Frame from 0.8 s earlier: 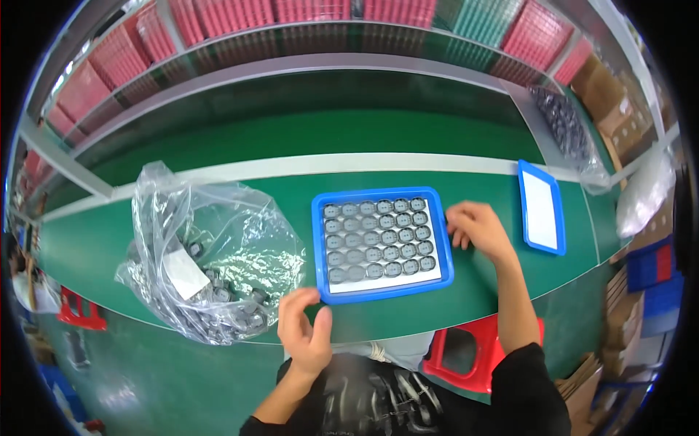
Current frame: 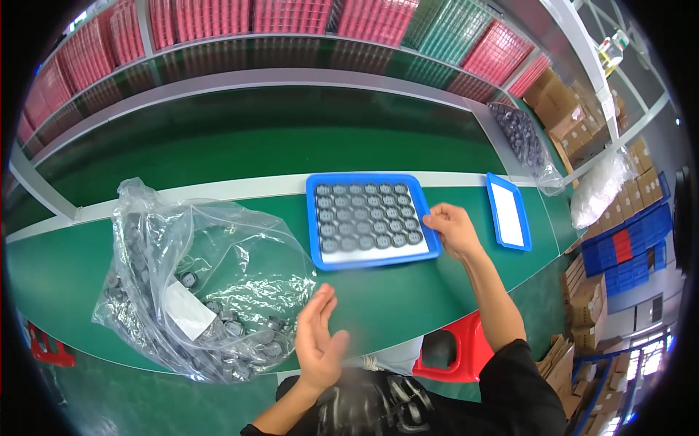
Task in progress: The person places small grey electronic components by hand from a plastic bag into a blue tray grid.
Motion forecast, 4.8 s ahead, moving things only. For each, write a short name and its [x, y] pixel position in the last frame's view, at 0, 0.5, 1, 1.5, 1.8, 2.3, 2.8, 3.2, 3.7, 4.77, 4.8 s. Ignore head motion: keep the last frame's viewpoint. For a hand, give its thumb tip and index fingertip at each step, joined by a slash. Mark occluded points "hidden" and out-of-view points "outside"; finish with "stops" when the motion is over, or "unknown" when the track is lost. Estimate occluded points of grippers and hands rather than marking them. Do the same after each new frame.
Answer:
blue tray filled with rows of grey components: [371, 219] [305, 120] [269, 123] stops
blue tray with white liner: [508, 213] [508, 213] [508, 213] [509, 211] [469, 206] [394, 251] [421, 244] stops
clear plastic bag of grey components: [203, 286] [203, 286] [203, 286] [203, 286] [203, 286] [203, 286] [226, 293] [244, 292] [231, 291] [263, 274] [263, 274]
left hand: [346, 333]/[320, 293] [364, 337]/[358, 316] [369, 344]/[367, 327] [373, 351]/[378, 336] [347, 368]/[348, 354] [129, 314]/[111, 305] [123, 305]/[125, 322] [133, 216]/[136, 217] [51, 220]/[66, 202] [275, 274]/[270, 257] [278, 272]/[274, 254]
right hand: [423, 216]/[427, 219] [354, 125]/[355, 126] [400, 128]/[409, 127] [493, 213]/[502, 209] [463, 234]/[467, 226] [424, 285]/[422, 279] [275, 261]/[256, 231] [250, 281]/[221, 239] [251, 311]/[202, 279] [416, 237]/[408, 219] [418, 244]/[408, 222]

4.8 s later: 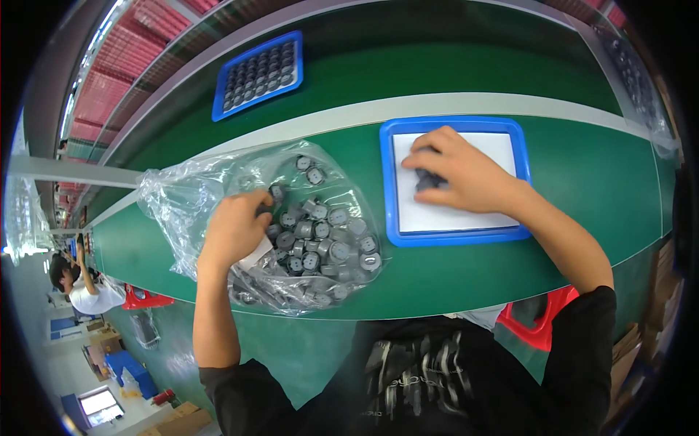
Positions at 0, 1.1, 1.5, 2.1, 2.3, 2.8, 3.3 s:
blue tray with white liner: [455, 181] [461, 185] [464, 183] [463, 180] [463, 178] [465, 174] [479, 174]
handful of grey components: [429, 178] [451, 178] stops
small round grey component: [265, 204] [410, 148] [416, 142] [424, 133] [424, 133] [424, 133] hidden
left hand: [267, 217]/[266, 200] [401, 159]/[408, 146] [433, 171]/[447, 151] [413, 159]/[421, 145] [405, 166]/[413, 150] [407, 163]/[417, 149] [454, 186]/[465, 174]
right hand: [424, 192]/[412, 163] [501, 140]/[484, 123] [496, 143]/[482, 122] [495, 139]/[483, 119] [495, 137]/[484, 119] [496, 134]/[485, 116] [504, 129]/[492, 116]

